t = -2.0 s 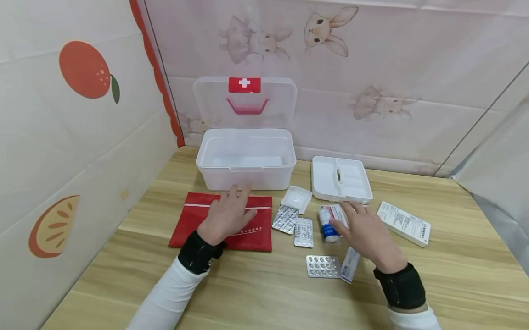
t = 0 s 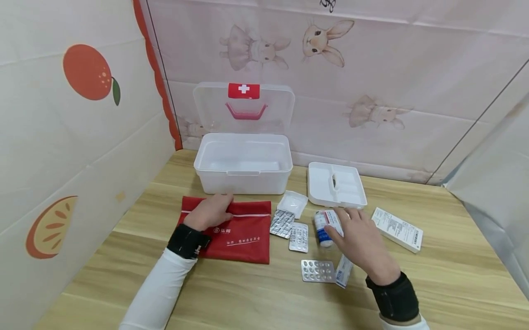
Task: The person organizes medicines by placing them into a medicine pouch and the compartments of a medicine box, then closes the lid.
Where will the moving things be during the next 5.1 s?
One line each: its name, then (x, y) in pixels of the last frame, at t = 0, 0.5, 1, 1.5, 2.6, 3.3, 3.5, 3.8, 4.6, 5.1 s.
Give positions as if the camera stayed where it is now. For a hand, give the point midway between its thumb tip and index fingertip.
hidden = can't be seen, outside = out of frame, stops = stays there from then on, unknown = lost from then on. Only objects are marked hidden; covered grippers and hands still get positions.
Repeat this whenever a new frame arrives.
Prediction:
red zippered medicine pouch: (226, 229) (229, 230) (243, 230) (254, 240) (255, 236) (260, 228) (259, 228) (261, 226) (259, 223) (259, 222)
left hand: (229, 213) (234, 208) (245, 213) (254, 220) (261, 228) (254, 231) (251, 231) (245, 227) (237, 220) (241, 236)
right hand: (327, 218) (308, 223) (282, 227) (269, 246) (262, 250) (251, 261) (250, 263) (250, 264) (253, 258) (259, 257)

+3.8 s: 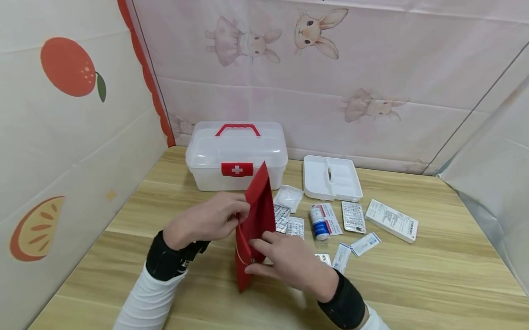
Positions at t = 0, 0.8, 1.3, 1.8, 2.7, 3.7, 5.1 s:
red zippered medicine pouch: (255, 223) (254, 220) (254, 218) (255, 216) (251, 211) stops
small silver blister pack: (295, 228) (295, 228) (295, 228) (295, 228) (295, 228) (294, 228) (282, 193)
left hand: (239, 223) (232, 217) (236, 233) (233, 222) (236, 245) stops
right hand: (245, 260) (248, 255) (254, 253) (257, 245) (261, 223) (291, 230) (296, 195)

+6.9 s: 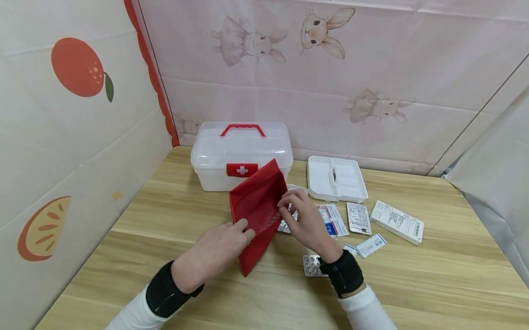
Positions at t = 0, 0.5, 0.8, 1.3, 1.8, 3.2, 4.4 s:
right hand: (276, 207) (277, 207) (277, 207) (282, 200) (284, 195) (279, 223) (281, 232)

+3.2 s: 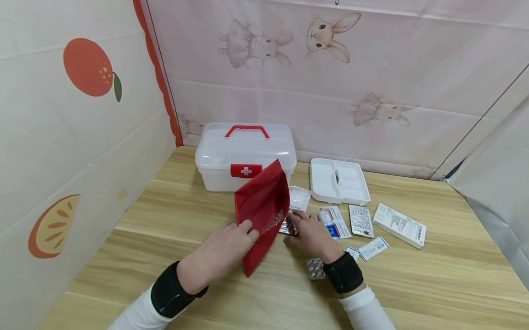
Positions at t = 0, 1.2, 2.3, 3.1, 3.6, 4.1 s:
silver foil blister pack: (288, 224) (288, 229) (295, 218) (301, 187) (279, 198) (272, 207)
right hand: (281, 224) (284, 233) (293, 215) (305, 191) (282, 202) (270, 205)

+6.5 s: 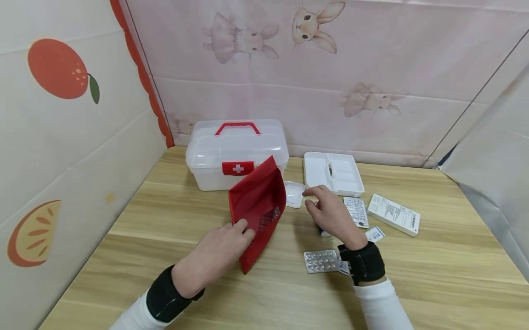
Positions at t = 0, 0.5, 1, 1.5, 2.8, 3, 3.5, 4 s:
red zippered medicine pouch: (257, 210) (257, 211) (258, 211) (257, 212) (257, 211) (257, 211) (265, 213) (282, 240)
left hand: (244, 245) (244, 245) (244, 245) (244, 246) (248, 244) (247, 236) (251, 211) (253, 217)
right hand: (301, 198) (315, 196) (322, 196) (326, 202) (313, 213) (311, 214) stops

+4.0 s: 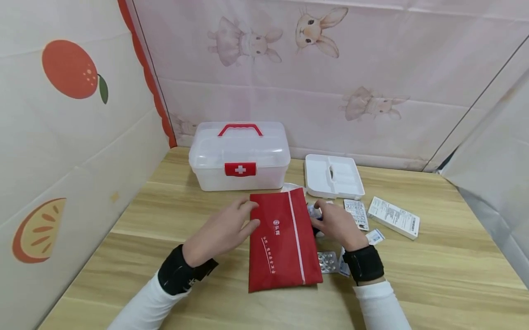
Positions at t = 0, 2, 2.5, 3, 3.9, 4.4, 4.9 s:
red zippered medicine pouch: (283, 240) (291, 232) (285, 228) (277, 216) (263, 216) stops
silver foil blister pack: hidden hidden hidden (284, 215) (270, 219) (268, 220) (267, 226)
white and blue bandage roll: (315, 217) hidden hidden (304, 228) (303, 213) (291, 193) (273, 200)
left hand: (255, 217) (288, 213) (285, 209) (264, 200) (251, 201) (253, 195) (253, 191)
right hand: (309, 215) (293, 217) (287, 209) (296, 199) (300, 213) (287, 199) (266, 210)

